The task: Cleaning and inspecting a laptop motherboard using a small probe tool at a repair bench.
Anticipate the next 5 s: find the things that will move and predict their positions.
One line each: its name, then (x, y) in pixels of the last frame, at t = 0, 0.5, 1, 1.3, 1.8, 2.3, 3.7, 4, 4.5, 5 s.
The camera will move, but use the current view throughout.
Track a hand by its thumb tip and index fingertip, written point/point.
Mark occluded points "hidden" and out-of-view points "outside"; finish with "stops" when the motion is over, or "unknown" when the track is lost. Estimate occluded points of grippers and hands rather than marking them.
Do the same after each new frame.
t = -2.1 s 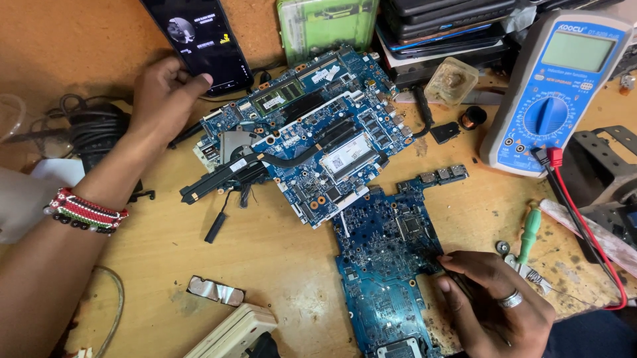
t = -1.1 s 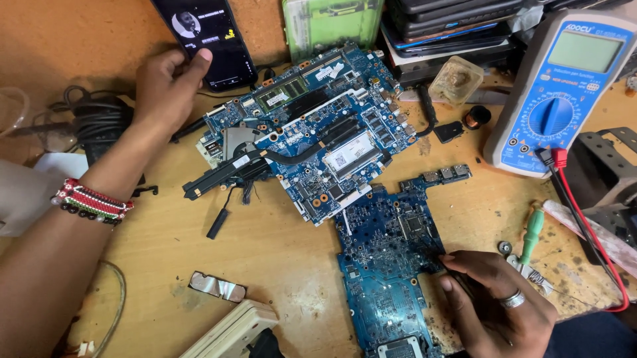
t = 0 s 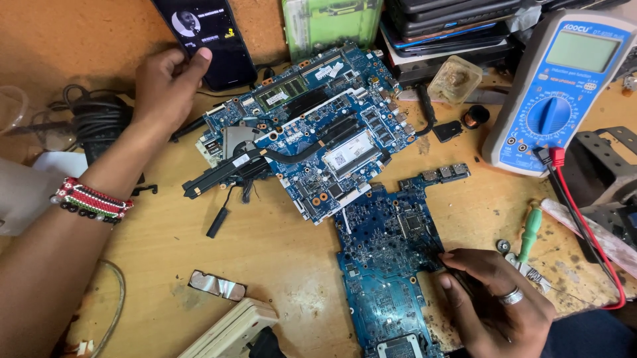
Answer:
black tweezers: (461, 278) (461, 277) (463, 277) (464, 277) (463, 279) (463, 279) (463, 280) (465, 275) (472, 266) (469, 274)
left hand: (207, 52)/(190, 84) (203, 49)/(197, 68) (186, 44)/(178, 47) (190, 36)/(177, 47) (191, 34)/(177, 45) (190, 33)/(176, 45) (149, 65)/(170, 69) (337, 253)/(323, 254) (370, 259)/(345, 257) (362, 226)/(359, 228)
right hand: (440, 270)/(443, 263) (442, 270)/(443, 263) (441, 269)/(445, 262) (442, 271)/(443, 263) (442, 272)/(442, 265) (443, 272)/(442, 265) (443, 272)/(444, 264) (447, 269)/(449, 261) (455, 268)/(464, 257) (462, 273)/(464, 268)

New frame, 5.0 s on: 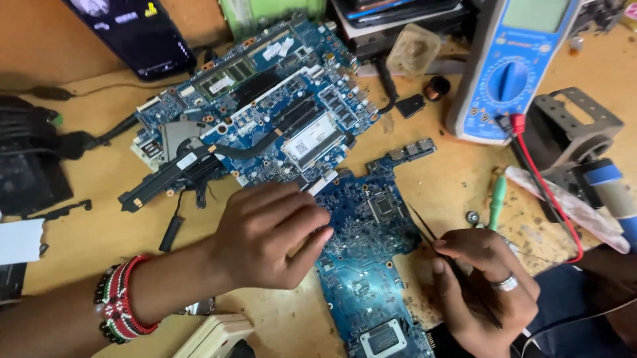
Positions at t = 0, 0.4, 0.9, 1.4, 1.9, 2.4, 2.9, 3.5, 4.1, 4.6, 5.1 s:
black tweezers: (446, 256) (436, 248) (434, 244) (435, 242) (433, 240) (435, 243) (434, 246) (444, 254) (440, 249) stops
blue motherboard with black heat pipe: (285, 141) (282, 136) (277, 123) (277, 122) (280, 125) stops
left hand: (332, 220)/(330, 222) (317, 192)/(332, 182) (296, 185)/(328, 178) (297, 188)/(325, 188) (312, 197)/(340, 192) (311, 198)/(337, 194) (347, 251)/(358, 226) (348, 254)/(369, 232) (346, 251)/(364, 232) (344, 248)/(365, 232) (344, 245)/(363, 231)
right hand: (440, 256)/(440, 250) (434, 252)/(435, 248) (434, 248)/(435, 247) (433, 243)/(434, 246) (424, 245)/(430, 243) (425, 251)/(430, 244) (421, 250)/(420, 248) (423, 236)/(414, 238) (405, 225)/(406, 224) stops

